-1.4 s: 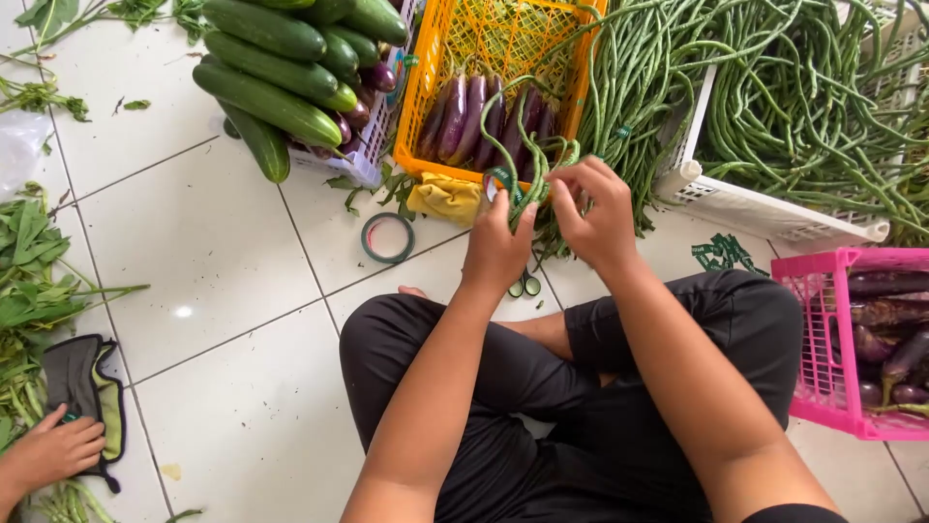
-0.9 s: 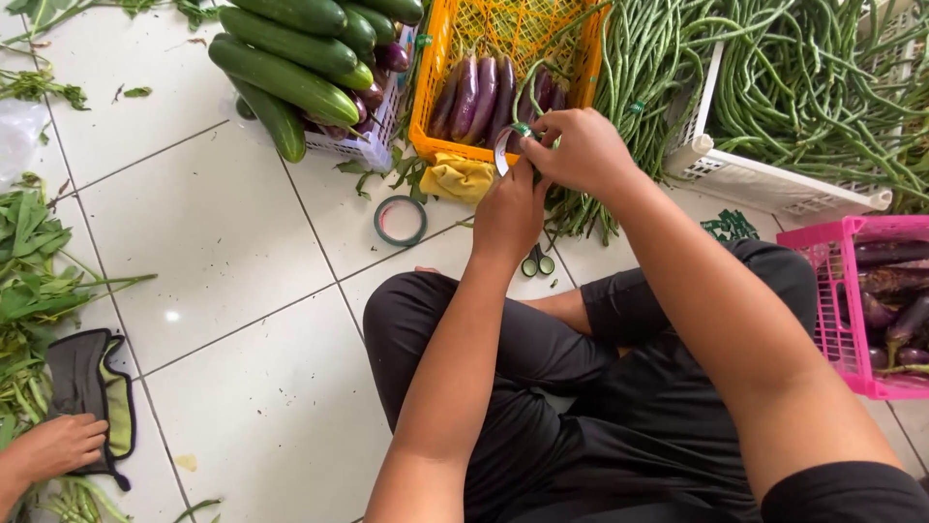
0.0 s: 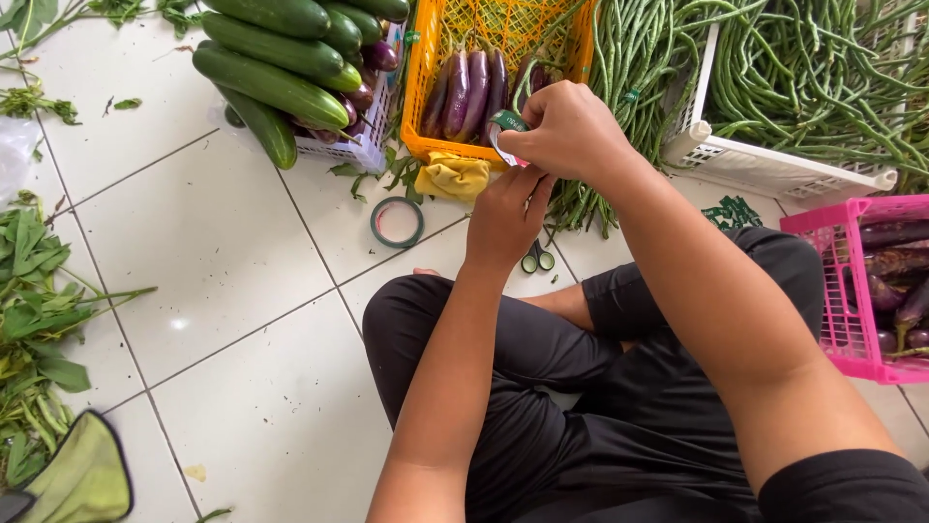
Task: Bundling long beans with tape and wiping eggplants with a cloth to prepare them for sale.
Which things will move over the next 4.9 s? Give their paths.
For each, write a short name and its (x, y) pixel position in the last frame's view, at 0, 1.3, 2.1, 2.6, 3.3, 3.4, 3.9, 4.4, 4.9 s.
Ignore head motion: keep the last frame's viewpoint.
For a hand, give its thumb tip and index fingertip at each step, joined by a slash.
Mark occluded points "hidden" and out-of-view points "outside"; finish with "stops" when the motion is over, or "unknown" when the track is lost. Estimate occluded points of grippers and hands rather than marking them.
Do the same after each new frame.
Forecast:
bundle of long beans: (531, 109) (555, 149) (555, 144) (555, 151) (549, 154) (551, 149) (542, 143) (542, 152) (535, 168)
green printed tape roll: (509, 138) (582, 181) (565, 204) (551, 206) (549, 205) (545, 200) (538, 197) (526, 201) (519, 210)
left hand: (547, 185)/(548, 168) (545, 192)/(554, 177) (560, 168)/(549, 170) (554, 192)/(534, 178) (548, 183)/(531, 170) (546, 177)/(532, 164) (544, 180)/(523, 167) (528, 184)/(521, 168) (516, 197)/(518, 167)
right hand: (514, 141)/(546, 153) (605, 197)/(599, 201) (561, 216)/(558, 201) (551, 212)/(540, 198) (551, 206)/(540, 195) (549, 202)/(539, 189) (535, 195)/(528, 175) (523, 213)/(521, 185) (522, 219)/(529, 184)

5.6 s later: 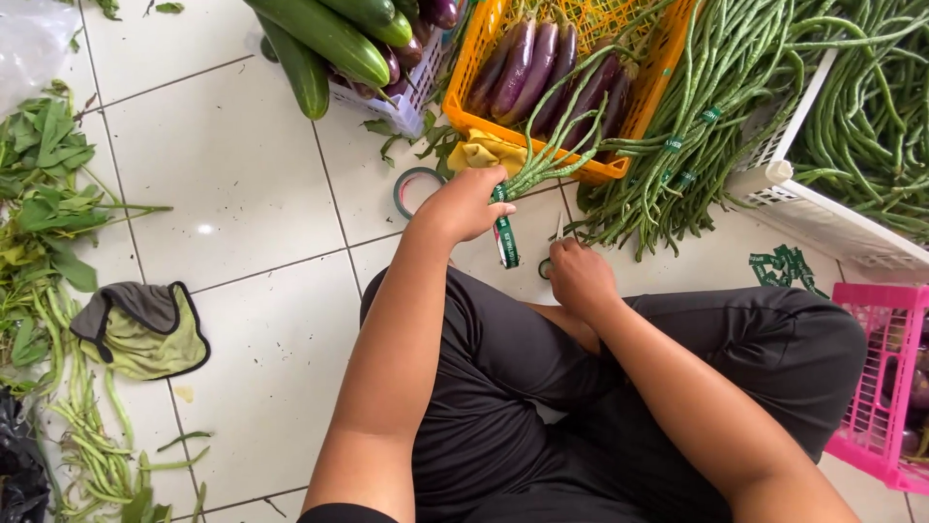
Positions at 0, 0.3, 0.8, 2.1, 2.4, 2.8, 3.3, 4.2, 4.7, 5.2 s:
bundle of long beans: (534, 173) (530, 173) (535, 176) (549, 187) (550, 191) (552, 192) (546, 190) (545, 184) (540, 174) (533, 162)
green printed tape roll: (505, 241) (500, 241) (509, 244) (508, 245) (509, 247) (506, 244) (503, 249) (516, 225) (505, 212) (495, 199)
small scissors: (555, 250) (553, 254) (565, 257) (556, 223) (557, 222) (557, 223) (567, 227) (557, 245) (550, 239) (548, 237)
left hand: (510, 208)/(500, 195) (506, 208)/(495, 199) (498, 213)/(487, 215) (514, 214)/(507, 223) (517, 216)/(501, 222) (519, 221)/(504, 229) (514, 218)/(509, 227) (514, 214)/(509, 226) (514, 201)/(514, 205) (509, 186)/(515, 173)
right hand: (553, 272)/(560, 258) (551, 279)/(569, 265) (576, 279)/(587, 272) (574, 241)/(566, 213) (573, 240)/(562, 214) (575, 237)/(561, 216) (588, 244)/(579, 222) (560, 264)/(567, 251) (558, 258)/(563, 252) (560, 254)/(558, 236)

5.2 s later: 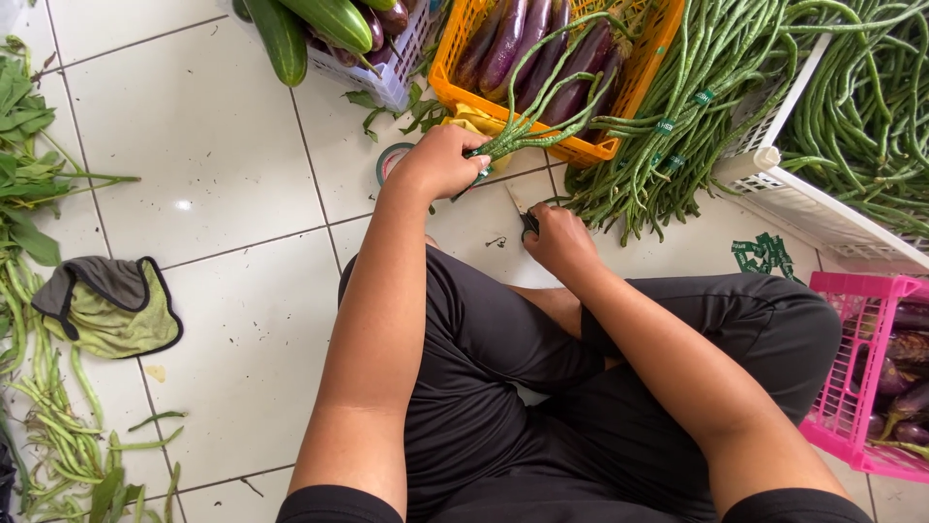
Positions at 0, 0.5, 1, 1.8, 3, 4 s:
bundle of long beans: (511, 139) (509, 135) (508, 130) (498, 122) (493, 107) (528, 144)
green printed tape roll: (472, 177) (475, 172) (474, 165) (475, 155) (467, 173) (503, 191)
small scissors: (525, 218) (528, 214) (513, 222) (521, 189) stops
yellow cloth: (480, 126) (480, 126) (480, 126) (480, 126) (462, 233) (484, 241)
left hand: (486, 164)/(492, 151) (484, 161)/(489, 148) (484, 151)/(489, 134) (475, 140)/(482, 121) (469, 127)/(478, 103) (504, 162)/(514, 143)
right hand: (538, 236)/(537, 218) (540, 233)/(541, 218) (525, 239)/(523, 225) (499, 234)/(500, 224) (508, 259)/(496, 240) (507, 199)/(512, 175)

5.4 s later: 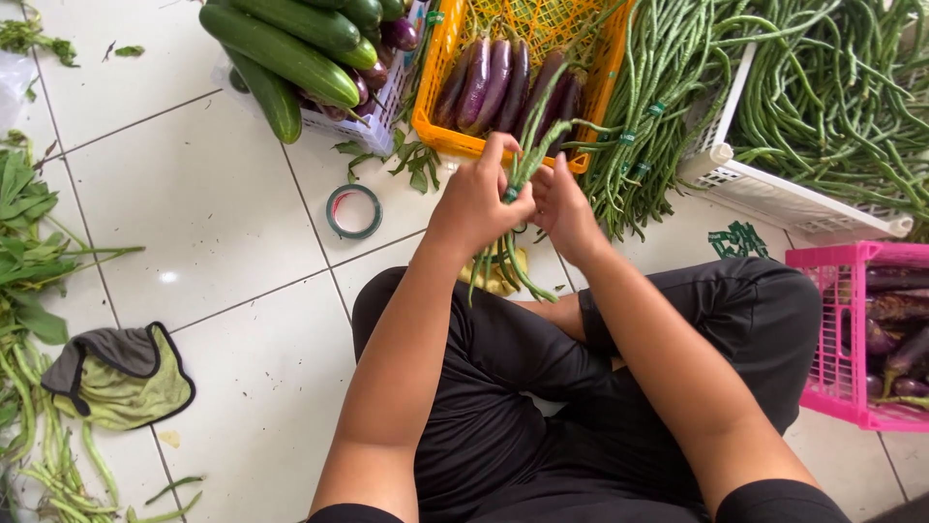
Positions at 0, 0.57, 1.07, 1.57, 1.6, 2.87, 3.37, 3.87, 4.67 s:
bundle of long beans: (523, 171) (588, 140) (717, 140) (716, 45) (695, 75) stops
green printed tape roll: hidden hidden (487, 240) (487, 240) (487, 240) (514, 252) (514, 249) (584, 234) (603, 222)
left hand: (523, 194)/(515, 152) (534, 237)/(519, 220) (593, 238)/(585, 209) (631, 158)/(649, 105) (627, 163)/(645, 109) (515, 217)/(501, 210) (509, 216)/(507, 211) (567, 179)/(585, 177) (610, 232)/(620, 203)
right hand: (562, 160)/(520, 172) (624, 42)/(603, 72) outside outside outside (531, 249)/(533, 250) (526, 250)/(524, 252) (619, 227)/(613, 233) (632, 215)/(626, 224)

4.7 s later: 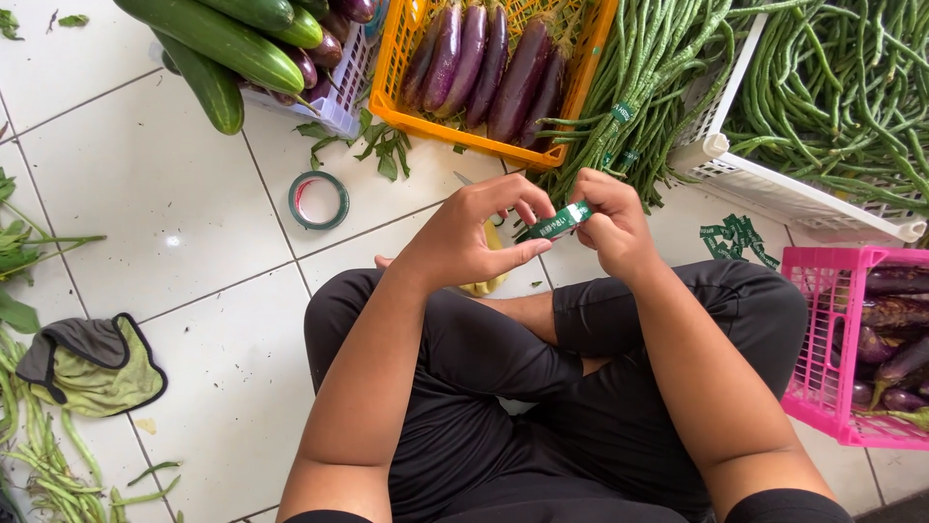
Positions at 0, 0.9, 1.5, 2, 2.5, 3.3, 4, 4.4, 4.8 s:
green printed tape roll: (555, 224) (550, 173) (550, 175) (545, 177) (546, 180) (540, 167) stops
left hand: (545, 247)/(556, 215) (561, 228)/(557, 214) (565, 233)/(559, 222) (562, 230)/(554, 223) (566, 231)/(556, 228) (559, 216)/(553, 208) stops
right hand: (585, 218)/(578, 228) (574, 201)/(585, 181) (584, 194)/(582, 189) (580, 187)/(579, 189) (582, 189)/(581, 196) (575, 189)/(578, 176) (588, 185)/(588, 182) (600, 177)/(591, 182) (594, 177)/(586, 182)

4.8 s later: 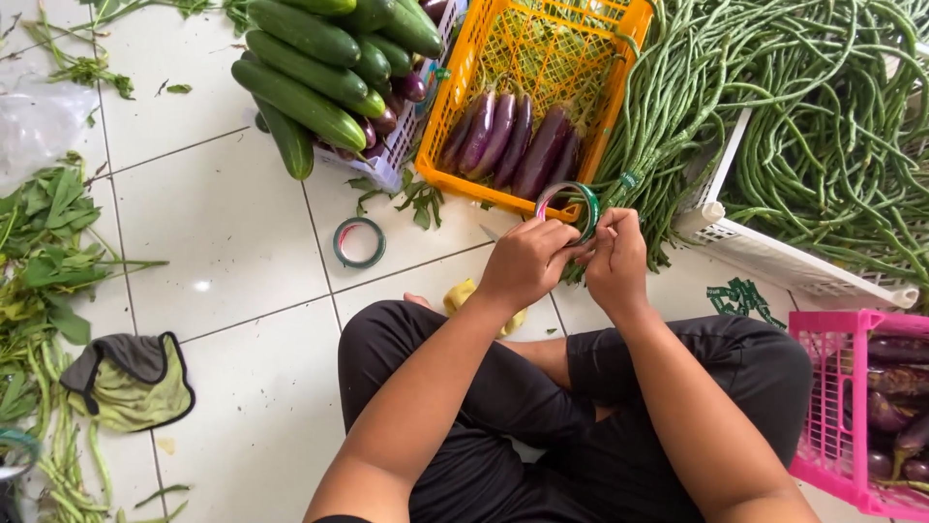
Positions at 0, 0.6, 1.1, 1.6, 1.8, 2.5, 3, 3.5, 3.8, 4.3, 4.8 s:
green printed tape roll: (568, 214) (550, 195) (521, 202) (504, 183) (509, 179) (518, 174) (531, 183) (531, 188) (534, 188) (539, 196) (537, 219)
left hand: (580, 246)/(579, 240) (569, 245)/(564, 234) (539, 234)/(538, 227) (525, 216)/(522, 209) (529, 212)/(525, 202) (543, 208)/(528, 200) (553, 217)/(543, 208) (553, 221)/(546, 212) (554, 220)/(548, 211) (557, 225)/(550, 219) (548, 229)/(551, 200)
right hand: (608, 223)/(601, 227) (579, 227)/(584, 211) (558, 221)/(557, 212) (553, 188)/(543, 186) (560, 181)/(550, 177) (564, 200)/(567, 184) (559, 200)/(561, 184) (568, 196)/(568, 193) (569, 195)/(568, 195) (571, 203)/(566, 212) (562, 204)/(560, 215)

